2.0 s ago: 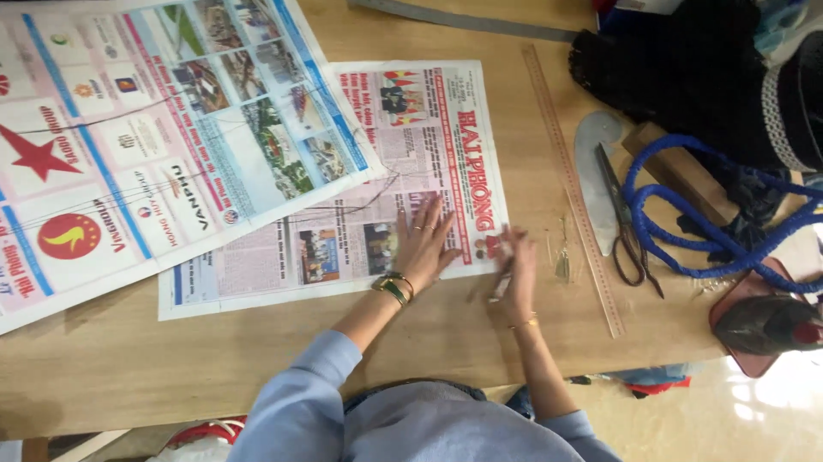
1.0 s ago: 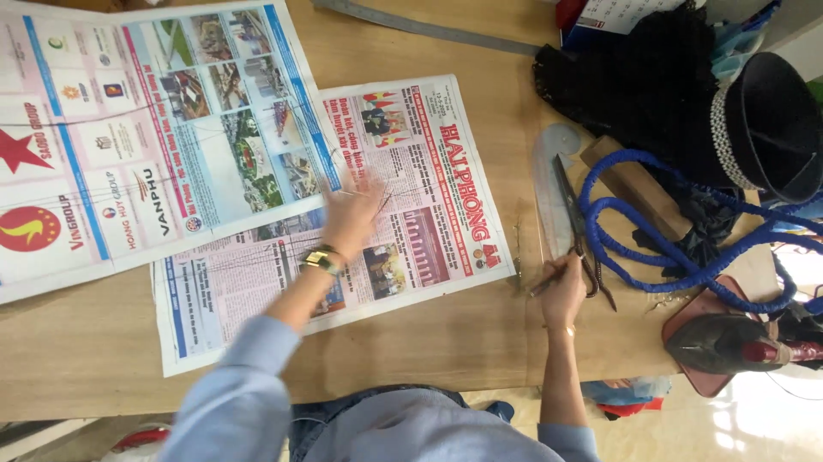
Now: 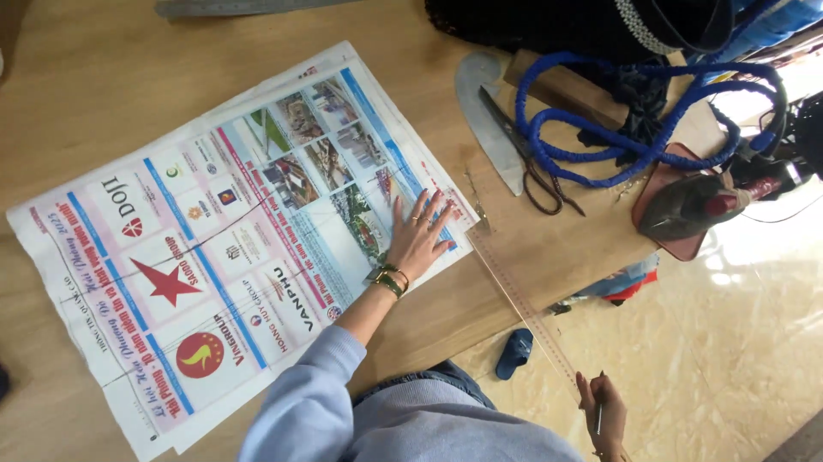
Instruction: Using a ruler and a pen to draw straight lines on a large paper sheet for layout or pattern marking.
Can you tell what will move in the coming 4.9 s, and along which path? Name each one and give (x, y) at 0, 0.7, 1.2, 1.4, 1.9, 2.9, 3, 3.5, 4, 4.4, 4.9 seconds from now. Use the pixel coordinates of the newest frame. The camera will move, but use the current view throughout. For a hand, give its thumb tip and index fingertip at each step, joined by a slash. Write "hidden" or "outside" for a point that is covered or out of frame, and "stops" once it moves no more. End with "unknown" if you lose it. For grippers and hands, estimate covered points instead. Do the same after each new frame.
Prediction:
clear ruler with red markings: (540, 334) (531, 320) (557, 319) (559, 317) (554, 325) (542, 311) (543, 311) (543, 311) (542, 312) (543, 311) (484, 242)
black pen: (599, 404) (568, 350) (584, 344) (588, 343) (585, 350) (566, 332) (567, 332) (567, 332) (566, 334) (565, 333) (530, 260)
newspaper sheet with logo ads and photos: (238, 250) (214, 258) (201, 270) (195, 280) (207, 269) stops
left hand: (451, 240)/(447, 204) (348, 211)/(296, 175) (173, 224)/(84, 239) (161, 229)/(80, 245) (461, 226)/(451, 190) (459, 225)/(445, 188) (459, 225)/(445, 188) (459, 224)/(445, 187) (459, 224)/(445, 188) (458, 223)/(445, 187) (419, 236)/(407, 207)
right hand: (578, 373)/(592, 398) (550, 325)/(567, 344) (565, 320)/(588, 340) (568, 319)/(590, 337) (561, 326)/(578, 342) (552, 306)/(565, 321) (552, 306)/(565, 321) (553, 307)/(565, 319) (554, 308)/(564, 319) (552, 307)/(564, 318) (508, 241)/(518, 244)

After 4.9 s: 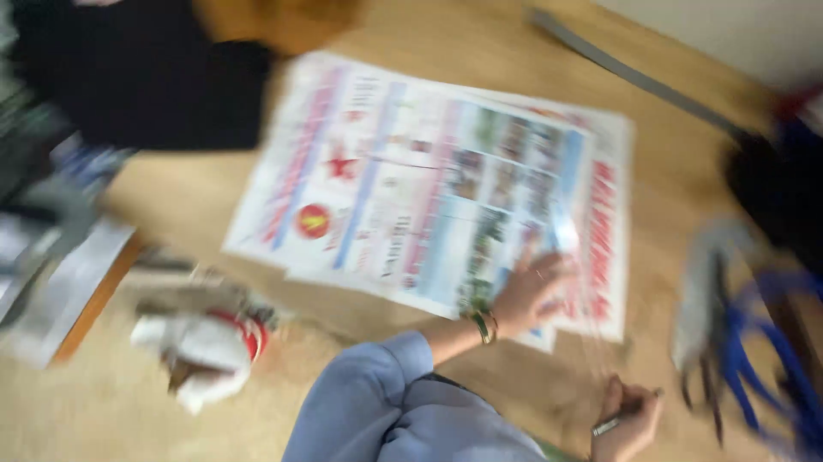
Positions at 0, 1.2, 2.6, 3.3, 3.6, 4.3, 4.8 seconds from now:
clear ruler with red markings: (597, 359) (414, 245) (577, 433) (599, 435) (581, 430) (582, 381) (604, 321)
black pen: (624, 415) (462, 263) (595, 455) (615, 449) (596, 458) (590, 435) (626, 367)
newspaper sheet with red Hai Phong masthead: (602, 225) (602, 225) (602, 225) (602, 225) (602, 225) (574, 248) (578, 233)
left hand: (563, 300)/(578, 272) (379, 292)/(373, 272) (544, 310)/(561, 287) (485, 327)/(512, 323) (502, 311)/(523, 307) (417, 308)/(430, 274) (424, 299)/(429, 285)
right hand: (618, 380)/(625, 391) (440, 246)/(452, 249) (595, 419)/(605, 434) (614, 414)/(623, 430) (596, 424)/(605, 439) (593, 405)/(604, 418) (616, 334)/(627, 340)

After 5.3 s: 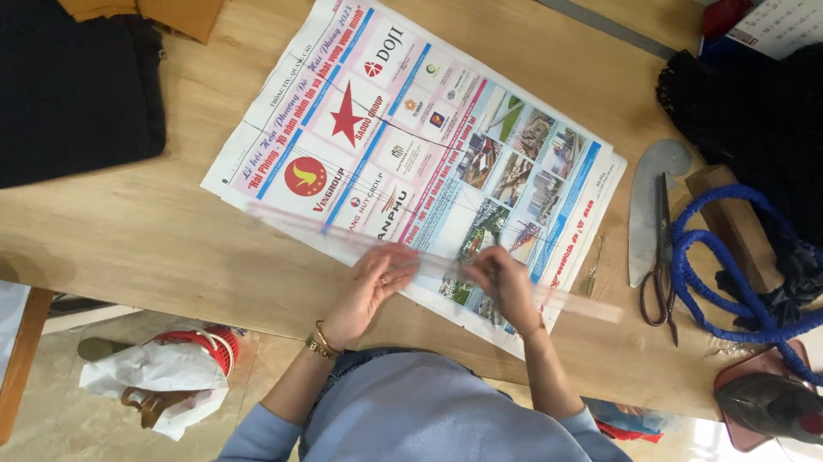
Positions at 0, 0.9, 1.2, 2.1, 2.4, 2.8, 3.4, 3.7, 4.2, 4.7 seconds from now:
clear ruler with red markings: (431, 262) (328, 236) (317, 231) (320, 225) (326, 220) (326, 216) (326, 210) (328, 208) (329, 207) (331, 200)
black pen: (496, 267) (530, 202) (526, 204) (513, 210) (490, 213) (490, 212) (455, 214) (452, 215) (456, 215) (444, 215)
left hand: (388, 252)/(398, 244) (313, 239)/(297, 232) (312, 230)/(295, 222) (314, 230)/(296, 214) (314, 226)/(297, 210) (315, 219)/(299, 206) (313, 215)/(299, 201) (314, 211)/(298, 198) (316, 203)/(300, 191) (318, 193)/(303, 183)
right hand: (466, 269)/(477, 259) (499, 197)/(502, 211) (499, 202)/(499, 213) (486, 209)/(492, 217) (465, 209)/(470, 218) (463, 210)/(468, 219) (433, 211)/(440, 219) (429, 211)/(436, 218) (427, 208)/(435, 218) (418, 207)/(424, 217)

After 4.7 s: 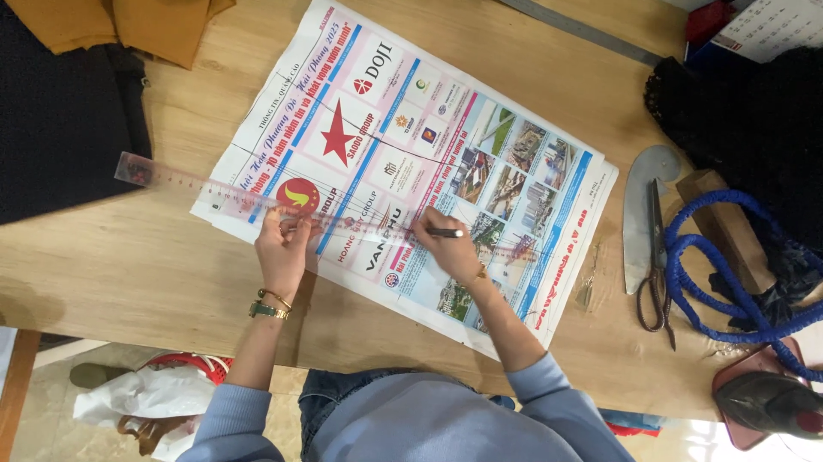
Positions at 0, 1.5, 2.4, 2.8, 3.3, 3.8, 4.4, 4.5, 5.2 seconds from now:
clear ruler with red markings: (324, 223) (295, 209) (293, 203) (298, 208) (379, 274) (623, 295) (641, 280) (630, 267) (675, 250)
black pen: (438, 232) (438, 228) (420, 226) (369, 208) (480, 326) (616, 362) (626, 340) (627, 331) (534, 277)
newspaper sheet with logo ads and photos: (401, 173) (401, 173) (401, 173) (401, 173) (401, 173) (401, 148) (411, 180) (389, 175) (450, 131)
newspaper sheet with red Hai Phong masthead: (568, 259) (568, 259) (568, 259) (568, 259) (568, 259) (569, 254) (547, 241) (479, 227) (387, 268)
left hand: (310, 217)/(295, 207) (281, 202)/(266, 197) (287, 193)/(272, 191) (290, 191)/(275, 192) (355, 251)/(350, 242) (433, 286)/(437, 278) (428, 228)/(404, 230) (386, 197)/(351, 196) (499, 216)/(505, 223)
right hand: (412, 226)/(419, 235) (418, 231)/(421, 228) (398, 231)/(402, 230) (346, 214)/(349, 210) (459, 314)/(467, 297) (593, 339)/(609, 349) (603, 322)/(622, 329) (599, 316)/(619, 321) (514, 259)/(542, 247)

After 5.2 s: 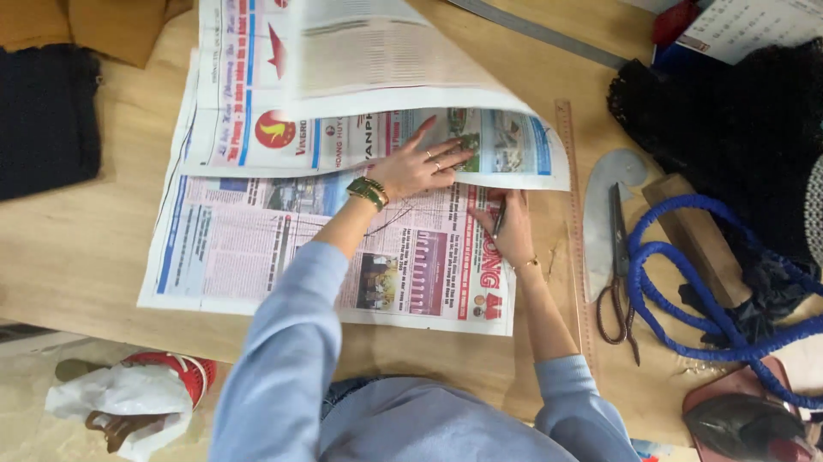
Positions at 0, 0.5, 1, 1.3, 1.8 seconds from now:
clear ruler with red markings: (576, 237) (576, 237) (576, 237) (611, 147) (615, 144)
black pen: (499, 218) (549, 126) (598, 88) (604, 170) (634, 159)
newspaper sheet with logo ads and photos: (366, 83) (339, 32) (364, 25) (353, 12) (353, 12)
newspaper sheet with red Hai Phong masthead: (341, 237) (346, 213) (329, 193) (313, 184) (314, 193)
left hand: (445, 163)/(451, 169) (410, 207)/(378, 170) (387, 215)/(359, 175) (367, 204)/(343, 161) (377, 220)/(351, 175)
right hand: (475, 204)/(502, 186) (524, 117)/(541, 111) (576, 78)/(591, 81) (582, 162)/(598, 157) (623, 159)/(626, 157)

